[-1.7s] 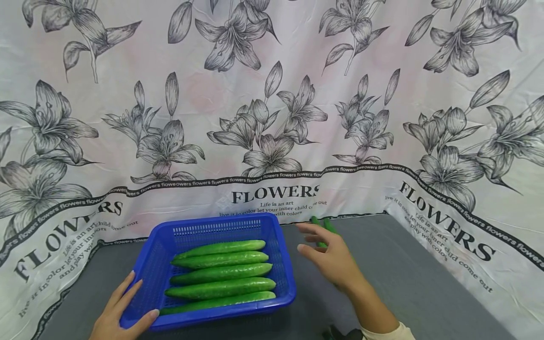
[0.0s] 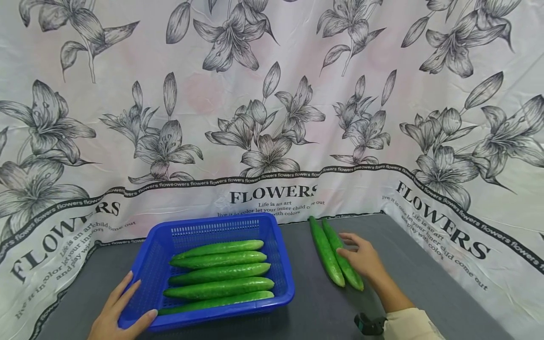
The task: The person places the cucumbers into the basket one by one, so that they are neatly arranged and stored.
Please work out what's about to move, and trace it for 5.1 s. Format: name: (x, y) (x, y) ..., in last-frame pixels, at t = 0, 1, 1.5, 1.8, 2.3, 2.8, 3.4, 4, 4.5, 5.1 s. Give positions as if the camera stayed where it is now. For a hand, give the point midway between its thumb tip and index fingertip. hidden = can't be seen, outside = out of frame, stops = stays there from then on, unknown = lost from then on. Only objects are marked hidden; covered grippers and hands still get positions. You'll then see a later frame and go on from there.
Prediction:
green cucumber: (343, 257) (341, 255) (343, 256) (346, 254) (349, 243) (340, 229) (324, 217) (294, 213) (262, 216) (227, 232)
right hand: (342, 241) (342, 242) (344, 247) (349, 246) (352, 235) (344, 224) (332, 215) (305, 213) (278, 217) (244, 230)

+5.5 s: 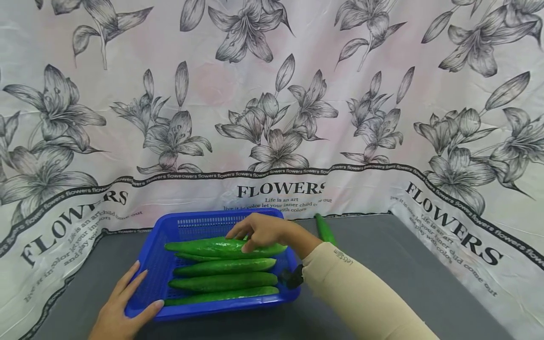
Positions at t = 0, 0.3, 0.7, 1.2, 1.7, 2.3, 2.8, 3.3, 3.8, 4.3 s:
green cucumber: (224, 248) (223, 256) (226, 264) stops
right hand: (239, 245) (236, 253) (238, 259) (237, 260) (237, 250) (259, 223) (292, 224) (324, 219) (334, 219) (337, 226)

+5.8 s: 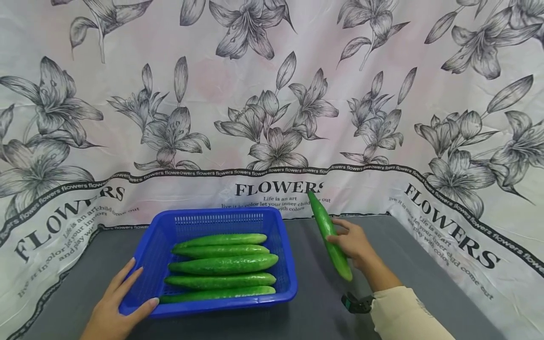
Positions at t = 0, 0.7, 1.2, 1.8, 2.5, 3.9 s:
green cucumber: (330, 236) (328, 222) (325, 209) (303, 205) (260, 211) (220, 249)
right hand: (333, 227) (333, 215) (331, 207) (313, 203) (274, 209) (232, 245)

